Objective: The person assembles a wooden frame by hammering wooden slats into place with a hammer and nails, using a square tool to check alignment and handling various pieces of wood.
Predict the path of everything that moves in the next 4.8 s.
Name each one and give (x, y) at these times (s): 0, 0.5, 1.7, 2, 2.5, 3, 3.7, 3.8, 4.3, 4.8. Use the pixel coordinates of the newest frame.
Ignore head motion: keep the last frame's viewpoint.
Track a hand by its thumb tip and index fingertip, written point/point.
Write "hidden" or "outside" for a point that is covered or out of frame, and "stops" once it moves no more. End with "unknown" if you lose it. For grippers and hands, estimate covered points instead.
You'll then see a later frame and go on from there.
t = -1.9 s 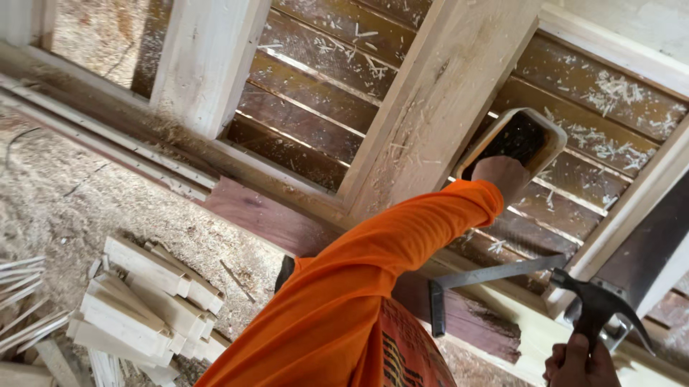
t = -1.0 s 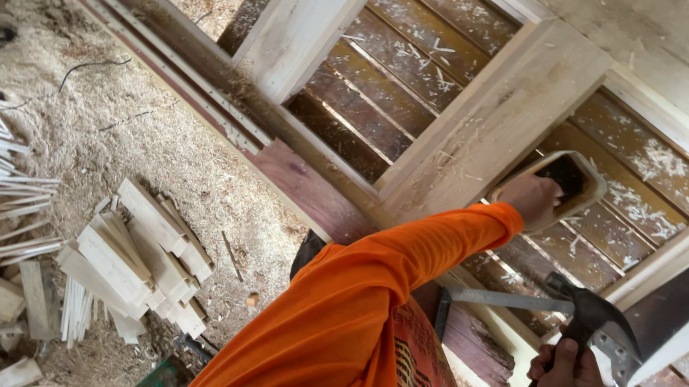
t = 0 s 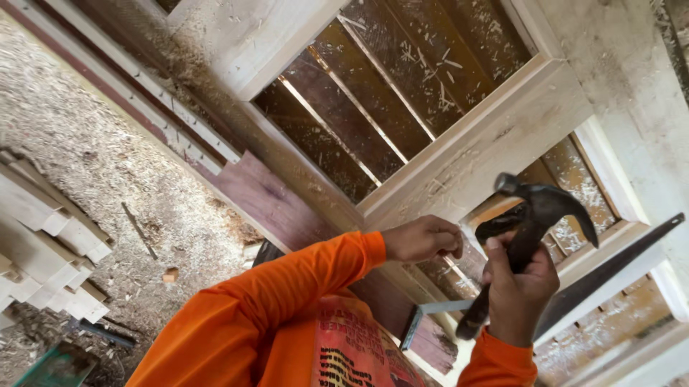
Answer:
claw hammer with black handle: (524, 242) (558, 191) (598, 21) (579, 26) (584, 41) (601, 11) outside (558, 44) (558, 31) outside
small metal nail: hidden (505, 165) hidden hidden hidden (524, 77) stops
left hand: (462, 246)/(462, 258) (508, 168)/(510, 170) (553, 90)/(556, 96) (554, 94)/(559, 94) (552, 99)/(562, 102) (519, 128)/(514, 128) (530, 136)/(530, 132) (531, 134)/(529, 133) (529, 131)/(529, 129) (532, 133)/(526, 135)
right hand: (488, 240)/(501, 238) (540, 188)/(540, 191) (599, 36)/(600, 26) (586, 36)/(586, 23) (596, 46)/(597, 32) (607, 25)/(609, 0) (571, 6)/outside (571, 29)/(567, 8) (561, 36)/(567, 15) (597, 44)/(619, 24)

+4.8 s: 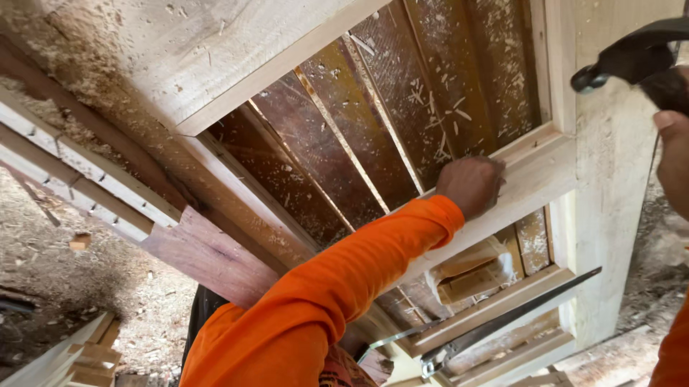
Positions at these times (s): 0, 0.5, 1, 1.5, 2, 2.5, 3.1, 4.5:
claw hammer with black handle: (659, 77) (460, 287) (450, 289) (394, 259) (405, 211) (377, 183) (355, 176) (336, 191)
small metal nail: hidden hidden hidden (363, 267) hidden hidden hidden (317, 224)
left hand: (501, 179)/(493, 178) (416, 253)/(430, 234) (412, 276)/(420, 265) (359, 260)/(359, 257) (331, 222)/(330, 227) (335, 218)/(333, 226) (335, 218)/(334, 224) (310, 218)/(308, 231)
right hand: (601, 122)/(629, 109) (422, 291)/(437, 284) (421, 294)/(431, 291) (368, 266)/(379, 261) (386, 227)/(396, 224) (380, 192)/(379, 181) (364, 185)/(364, 165) (344, 179)/(340, 160)

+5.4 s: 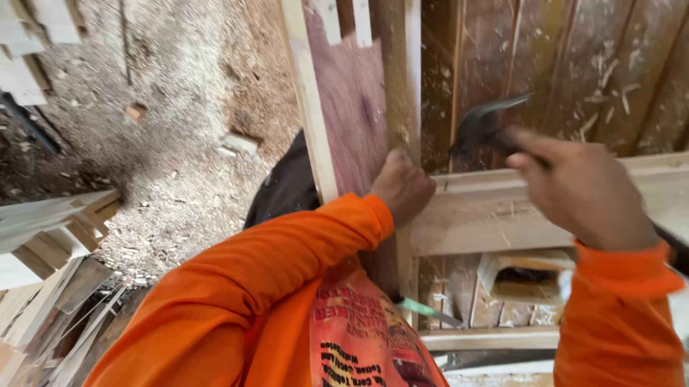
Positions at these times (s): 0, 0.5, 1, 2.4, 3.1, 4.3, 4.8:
claw hammer with black handle: (506, 140) (580, 101) (489, 176) (608, 276) outside (631, 101) outside
left hand: (416, 185)/(406, 193) (413, 191)/(404, 198) (425, 176)/(404, 177) (504, 169)/(496, 162) (523, 154)/(521, 147) (494, 177)/(484, 179) (492, 183)/(477, 183)
right hand: (511, 162)/(513, 140) (540, 144)/(546, 130) (506, 180)/(508, 157) (602, 280)/(593, 266) outside/(678, 130) (630, 128)/(634, 97) (675, 102)/outside

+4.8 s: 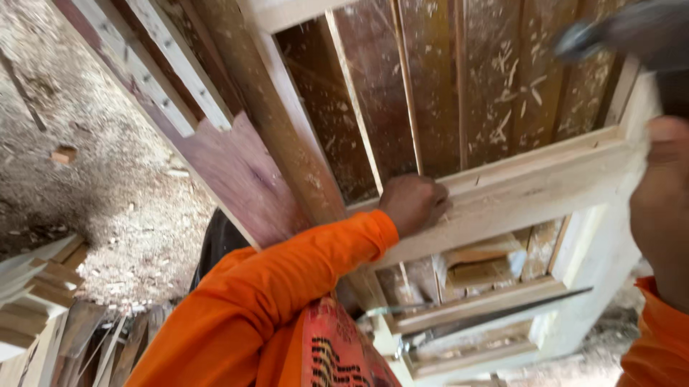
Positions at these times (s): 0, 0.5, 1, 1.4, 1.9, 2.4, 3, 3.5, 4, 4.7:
claw hammer with black handle: (662, 59) (604, 136) (521, 170) (526, 265) (484, 281) (510, 281) (525, 245) (544, 219) (543, 182) (546, 160)
left hand: (448, 204)/(435, 205) (449, 200)/(436, 202) (448, 192)/(435, 192) (445, 190)/(442, 189) (453, 234)/(454, 248) (478, 266)/(497, 236) (568, 99)/(557, 98) (563, 85)/(554, 85) (562, 87)/(550, 87) (559, 88)/(548, 87)
right hand: (583, 140)/(595, 106) (577, 174)/(585, 172) (537, 191)/(539, 165) (489, 262)/(497, 264) (457, 283)/(470, 282) (483, 280)/(484, 278) (522, 249)/(522, 239) (540, 216)/(544, 210) (537, 186)/(547, 173) (540, 170)/(545, 156)

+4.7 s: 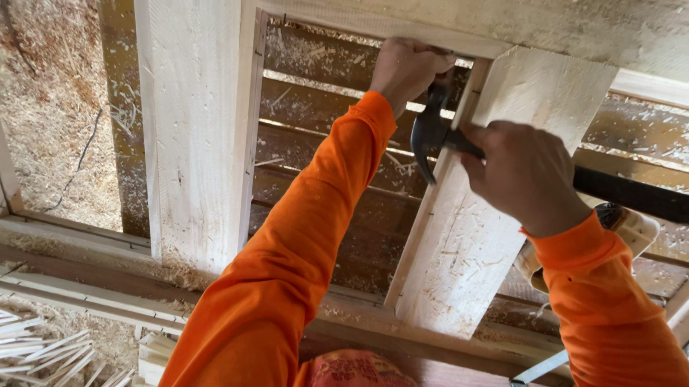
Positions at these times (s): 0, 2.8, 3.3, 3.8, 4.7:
claw hammer with black handle: (463, 143) (494, 105) (472, 165) (554, 222) (510, 208)
right hand: (464, 157)/(461, 139) (487, 143)/(482, 118) (479, 164)/(467, 142) (533, 233)/(537, 219) (506, 211)/(483, 217)

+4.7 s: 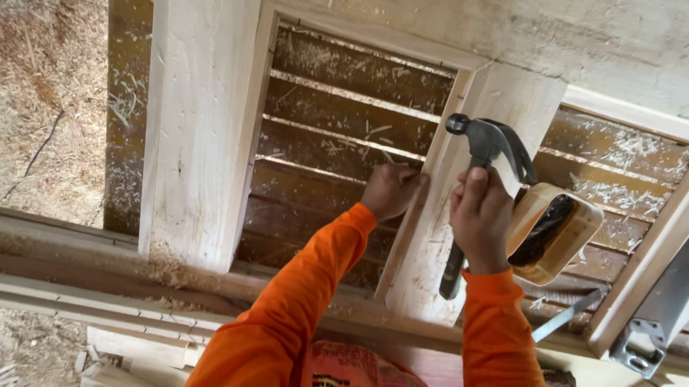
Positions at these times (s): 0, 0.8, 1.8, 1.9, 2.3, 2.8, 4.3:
claw hammer with black handle: (478, 172) (482, 203) (488, 158) (491, 135) (464, 146) (513, 145) (392, 175)
thin wooden slat: (425, 183) (433, 180) (421, 187) (422, 187) (423, 174) (416, 168) (333, 193)
left hand: (424, 175)/(422, 175) (407, 216)/(404, 218) (403, 195)/(399, 199) (420, 159)/(417, 162) (436, 141)/(426, 151) (417, 134)/(410, 145) (327, 193)/(329, 197)
right hand: (476, 170)/(458, 186) (476, 200)/(460, 215) (485, 154)/(470, 167) (486, 131)/(474, 148) (460, 142)/(457, 159) (504, 149)/(488, 169) (393, 163)/(383, 179)

